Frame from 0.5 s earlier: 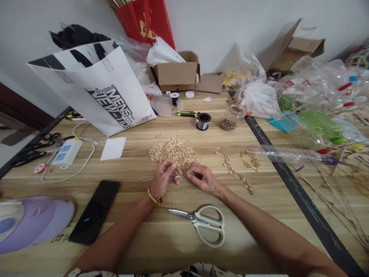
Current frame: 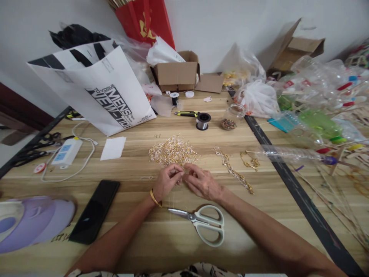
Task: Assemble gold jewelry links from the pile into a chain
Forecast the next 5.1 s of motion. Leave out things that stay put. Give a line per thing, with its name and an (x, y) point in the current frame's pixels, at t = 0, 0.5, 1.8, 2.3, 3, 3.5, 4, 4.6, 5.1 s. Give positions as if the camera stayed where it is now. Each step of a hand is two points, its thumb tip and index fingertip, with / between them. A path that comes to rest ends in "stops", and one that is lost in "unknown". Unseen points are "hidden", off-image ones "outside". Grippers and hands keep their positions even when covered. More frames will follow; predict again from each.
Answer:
right hand: (188, 181)/(184, 181) (188, 181)/(186, 181) (188, 179)/(185, 176) (186, 176)/(186, 177) stops

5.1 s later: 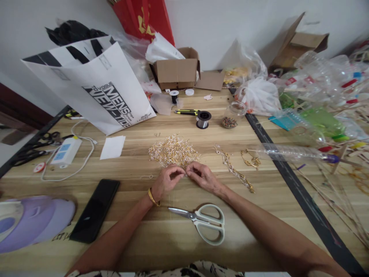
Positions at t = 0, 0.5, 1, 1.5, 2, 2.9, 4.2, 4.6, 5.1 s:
thin gold link chain: (185, 175) (185, 175) (183, 177) (181, 176) (178, 172) (177, 173) (172, 167) stops
left hand: (184, 175)/(185, 177) (185, 174)/(185, 177) (185, 172)/(185, 176) (183, 170)/(182, 174) (178, 164)/(174, 167) (178, 164)/(174, 168) (170, 160)/(169, 163) stops
right hand: (187, 173)/(188, 176) (187, 175)/(188, 176) (187, 175)/(188, 177) (187, 174)/(188, 177) (188, 175)/(189, 179) (185, 182)/(183, 170) (179, 171)/(176, 163) (179, 169)/(178, 160) (180, 170)/(178, 167)

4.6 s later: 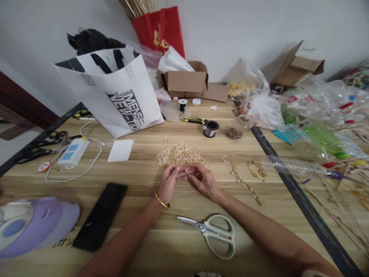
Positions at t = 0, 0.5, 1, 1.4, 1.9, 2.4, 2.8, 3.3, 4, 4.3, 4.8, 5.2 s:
thin gold link chain: (184, 172) (184, 172) (186, 181) (186, 182) (188, 180) (189, 181) (189, 184) (189, 184) (187, 179) stops
left hand: (182, 166)/(180, 169) (183, 167)/(181, 169) (188, 172)/(188, 176) (190, 175)/(190, 175) (190, 175)/(189, 176) (193, 178)/(191, 182) (194, 183)/(190, 187) (191, 186)/(190, 188) (184, 179)/(186, 181) (183, 179)/(185, 181) (186, 181)/(187, 184) (188, 181)/(188, 182)
right hand: (190, 176)/(189, 167) (191, 177)/(188, 174) (189, 180)/(188, 182) (190, 179)/(188, 181) (192, 176)/(191, 177) (191, 176)/(191, 178) (192, 173)/(193, 174) (192, 173)/(192, 175) (189, 179)/(190, 183) stops

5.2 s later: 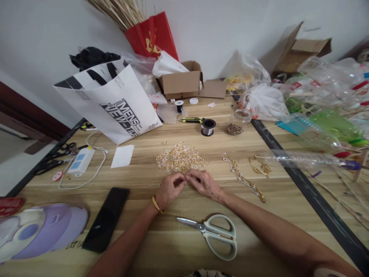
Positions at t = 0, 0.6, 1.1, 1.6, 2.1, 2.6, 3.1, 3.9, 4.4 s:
white-handled scissors: (211, 231) (211, 231) (211, 231) (211, 231) (211, 231) (211, 231) (211, 231) (212, 235) (224, 220)
thin gold link chain: (185, 181) (185, 182) (182, 180) (181, 181) (178, 184) (181, 191) (183, 199) (184, 196) (183, 194)
left hand: (186, 182)/(186, 184) (187, 180)/(185, 184) (184, 176)/(182, 181) (183, 175)/(181, 180) (183, 179)/(180, 183) (187, 188)/(184, 191) (191, 195)/(187, 197) (188, 187)/(183, 189) (187, 186)/(183, 187)
right hand: (187, 179)/(187, 183) (187, 175)/(187, 178) (186, 179)/(187, 182) (187, 181)/(186, 185) (188, 175)/(189, 179) (195, 184)/(195, 186) (196, 188)/(192, 185) (223, 244)/(204, 228) (226, 235)/(212, 212)

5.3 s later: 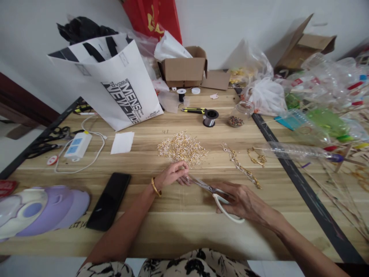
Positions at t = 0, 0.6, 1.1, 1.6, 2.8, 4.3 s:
white-handled scissors: (219, 197) (214, 194) (210, 190) (209, 189) (207, 212) (209, 211)
thin gold link chain: (187, 178) (187, 179) (188, 179) (188, 178) (184, 171) (189, 168)
left hand: (191, 171)/(187, 173) (192, 171)/(188, 173) (192, 171)/(188, 173) (192, 171)/(188, 173) (186, 163)/(183, 165) (193, 162)/(189, 165)
right hand: (218, 206)/(208, 188) (213, 197)/(204, 187) (209, 194)/(200, 182) (207, 193)/(198, 179) (208, 217)/(199, 206) (197, 165)/(190, 156)

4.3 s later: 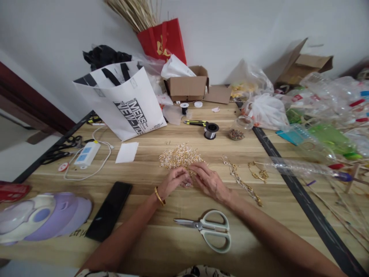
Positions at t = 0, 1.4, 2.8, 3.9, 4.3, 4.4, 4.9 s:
thin gold link chain: (188, 181) (161, 162) (192, 177) (191, 178) (188, 178) (187, 180) (185, 181)
left hand: (192, 175)/(189, 178) (151, 159)/(156, 158) (184, 167)/(191, 167) (189, 179)/(189, 181) (180, 179)/(181, 179) (178, 179)/(179, 179) (171, 181)/(170, 184)
right hand: (196, 178)/(189, 168) (203, 171)/(199, 171) (197, 180)/(192, 178) (195, 175)/(196, 178) (196, 179)/(199, 183) (198, 180)/(200, 184) (204, 186)/(204, 189)

